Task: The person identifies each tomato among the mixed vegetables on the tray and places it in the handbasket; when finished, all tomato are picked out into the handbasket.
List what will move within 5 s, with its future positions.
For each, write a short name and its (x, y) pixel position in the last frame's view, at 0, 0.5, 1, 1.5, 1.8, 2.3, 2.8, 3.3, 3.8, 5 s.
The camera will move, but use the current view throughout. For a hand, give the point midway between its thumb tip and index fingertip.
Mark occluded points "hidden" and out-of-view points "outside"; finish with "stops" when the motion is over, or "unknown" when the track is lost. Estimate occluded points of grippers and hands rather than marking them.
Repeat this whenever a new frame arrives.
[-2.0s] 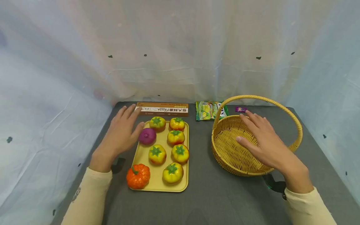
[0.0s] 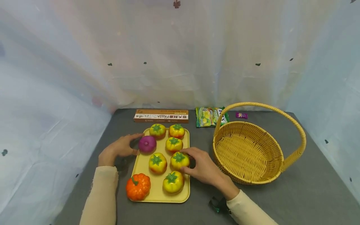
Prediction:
yellow-red tomato: (180, 161) (187, 162) (240, 156) (241, 154) (230, 150) (227, 156) stops
yellow-red tomato: (173, 182) (173, 182) (173, 182) (173, 182) (173, 182) (173, 182) (173, 182) (173, 182) (173, 182) (205, 177)
right hand: (177, 161) (186, 160) (240, 155) (242, 153) (231, 149) (229, 152) (226, 161) (205, 177) (180, 187) (203, 175)

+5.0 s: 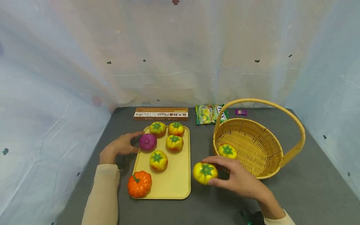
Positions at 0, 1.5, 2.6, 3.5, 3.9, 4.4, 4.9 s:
yellow-red tomato: (205, 173) (235, 160) (225, 142) stops
yellow-red tomato: (159, 161) (159, 161) (159, 161) (165, 163) (208, 164) (260, 163) (251, 165)
right hand: (203, 172) (232, 155) (170, 162) (161, 163) (206, 163) (258, 160) (247, 163)

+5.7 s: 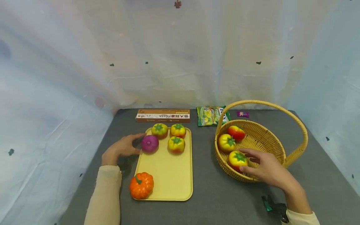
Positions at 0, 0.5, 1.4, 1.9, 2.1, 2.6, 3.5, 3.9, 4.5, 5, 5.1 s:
yellow-red tomato: (238, 161) (228, 145) stops
yellow-red tomato: (176, 145) (176, 145) (176, 145) (176, 145) (176, 145) (197, 158) (264, 169) (255, 168) (239, 164) (237, 160) (237, 160)
right hand: (236, 160) (223, 153) (177, 141) (173, 143) (174, 145) (195, 156) (260, 166) (252, 165) (235, 161) (231, 154) (225, 151)

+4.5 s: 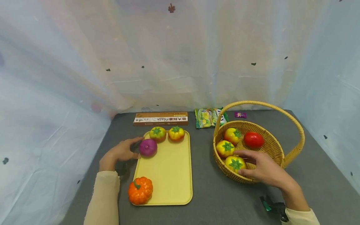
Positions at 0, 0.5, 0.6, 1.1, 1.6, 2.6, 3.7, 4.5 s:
yellow-red tomato: (176, 134) (176, 134) (176, 134) (176, 134) (176, 134) (182, 140) (252, 167) (241, 167)
right hand: (233, 163) (230, 155) (223, 153) (185, 132) (171, 124) (182, 139) (250, 165) (241, 164)

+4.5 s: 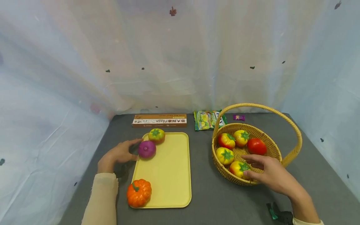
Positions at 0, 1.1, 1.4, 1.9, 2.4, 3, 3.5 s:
yellow-red tomato: (156, 136) (156, 136) (156, 136) (156, 137) (158, 136) (220, 142) (245, 150)
right hand: (239, 166) (167, 132) (158, 130) (155, 135) (158, 133) (221, 140) (246, 147)

